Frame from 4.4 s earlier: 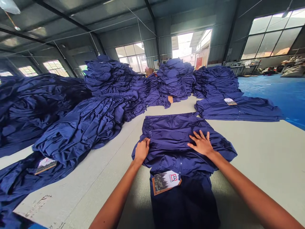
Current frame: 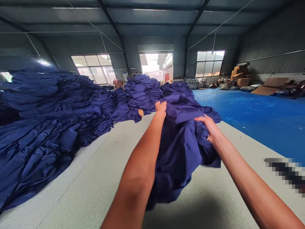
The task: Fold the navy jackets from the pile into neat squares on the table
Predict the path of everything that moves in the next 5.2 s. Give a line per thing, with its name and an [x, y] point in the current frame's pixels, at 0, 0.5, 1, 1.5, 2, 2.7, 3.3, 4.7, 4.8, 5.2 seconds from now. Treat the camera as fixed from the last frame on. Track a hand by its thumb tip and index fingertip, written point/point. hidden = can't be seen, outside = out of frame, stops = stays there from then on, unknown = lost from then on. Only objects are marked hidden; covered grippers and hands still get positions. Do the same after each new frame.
navy jacket: [179, 140] [156, 126] [140, 170] [152, 175] [156, 175] [157, 183] [154, 182] [152, 178] [151, 181] [148, 169]
right hand: [194, 120]/[194, 115] [128, 130]/[116, 112] [169, 160]/[166, 150] [177, 167]/[173, 162] [161, 155]/[161, 148] [172, 141]/[171, 141] [178, 135]/[178, 134] [163, 136]/[165, 133] unknown

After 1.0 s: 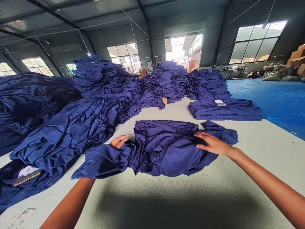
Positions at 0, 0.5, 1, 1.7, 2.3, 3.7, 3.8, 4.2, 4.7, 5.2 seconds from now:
navy jacket: [164, 149] [175, 154] [176, 155] [177, 160] [175, 157] [172, 155] [170, 158] [170, 148] [169, 138] [171, 138]
left hand: [139, 140]/[138, 136] [148, 160]/[154, 156] [153, 133]/[153, 127] [139, 134]/[139, 134] [130, 130]/[131, 131] [147, 132]/[146, 128] [147, 137]/[145, 132] [153, 135]/[153, 129] [150, 151]/[152, 144] [161, 149]/[165, 145]
right hand: [196, 146]/[192, 137] [203, 154]/[198, 149] [185, 141]/[184, 134] [198, 129]/[197, 129] [206, 125]/[205, 124] [188, 124]/[190, 121] unknown

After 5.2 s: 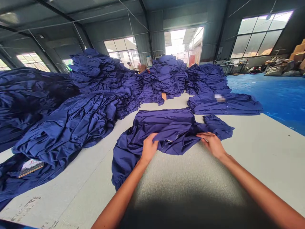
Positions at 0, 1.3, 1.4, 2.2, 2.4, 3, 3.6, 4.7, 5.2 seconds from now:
navy jacket: [169, 132] [166, 147] [166, 147] [166, 147] [166, 147] [166, 147] [169, 135] [174, 129] [167, 133]
left hand: [159, 142]/[163, 138] [153, 161]/[158, 154] [150, 149]/[151, 141] [144, 140]/[143, 134] [143, 142]/[142, 136] [176, 132]/[175, 127] [221, 131]/[219, 127] [208, 117]/[210, 117] [214, 134]/[210, 128]
right hand: [201, 140]/[195, 138] [200, 167]/[190, 157] [193, 143]/[190, 135] [190, 135]/[192, 129] [191, 136]/[192, 130] [232, 116]/[229, 115] [236, 130]/[227, 126] [259, 116]/[260, 120] [254, 128]/[258, 128]

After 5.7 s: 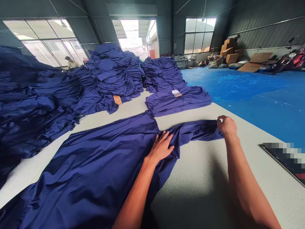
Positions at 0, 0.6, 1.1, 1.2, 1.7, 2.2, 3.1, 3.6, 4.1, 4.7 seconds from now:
navy jacket: [107, 172] [110, 168] [118, 166] [116, 171] [116, 171] [116, 171] [109, 186] [118, 189] [118, 189] [127, 172]
left hand: [174, 146]/[174, 135] [180, 150]/[185, 143] [184, 147]/[187, 141] [173, 137]/[177, 133] [169, 143]/[165, 134] [180, 157]/[174, 139] [174, 148]/[172, 136] [65, 206]/[62, 190] [50, 190]/[56, 180] [80, 138]/[84, 136]

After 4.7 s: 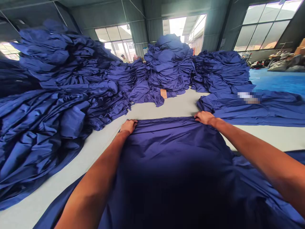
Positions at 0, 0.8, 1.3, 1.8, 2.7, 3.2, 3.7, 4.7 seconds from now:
navy jacket: [172, 175] [173, 180] [170, 182] [170, 182] [166, 176] outside [177, 226] [174, 210]
left hand: [136, 123]/[137, 121] [135, 120]/[134, 119] [145, 126]/[140, 121] [135, 149]/[134, 139] outside/[274, 195] outside/[300, 199] [284, 189]/[248, 180] [213, 165]/[196, 156]
right hand: [196, 119]/[195, 117] [193, 115]/[195, 115] [187, 122]/[192, 115] [203, 143]/[205, 135] outside outside outside/[256, 200] [245, 194]/[236, 157]

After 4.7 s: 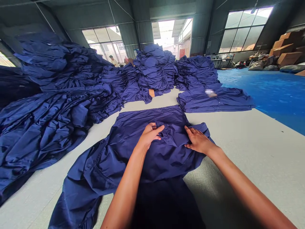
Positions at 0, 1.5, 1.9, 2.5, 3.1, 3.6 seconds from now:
navy jacket: [150, 159] [149, 159] [149, 159] [150, 152] stops
left hand: [164, 126]/[158, 124] [119, 140]/[119, 138] [146, 125]/[147, 124] unknown
right hand: [187, 144]/[186, 127] [210, 146]/[208, 138] [203, 148]/[196, 141] [210, 145]/[209, 146] [216, 146]/[215, 145] [202, 149]/[204, 138]

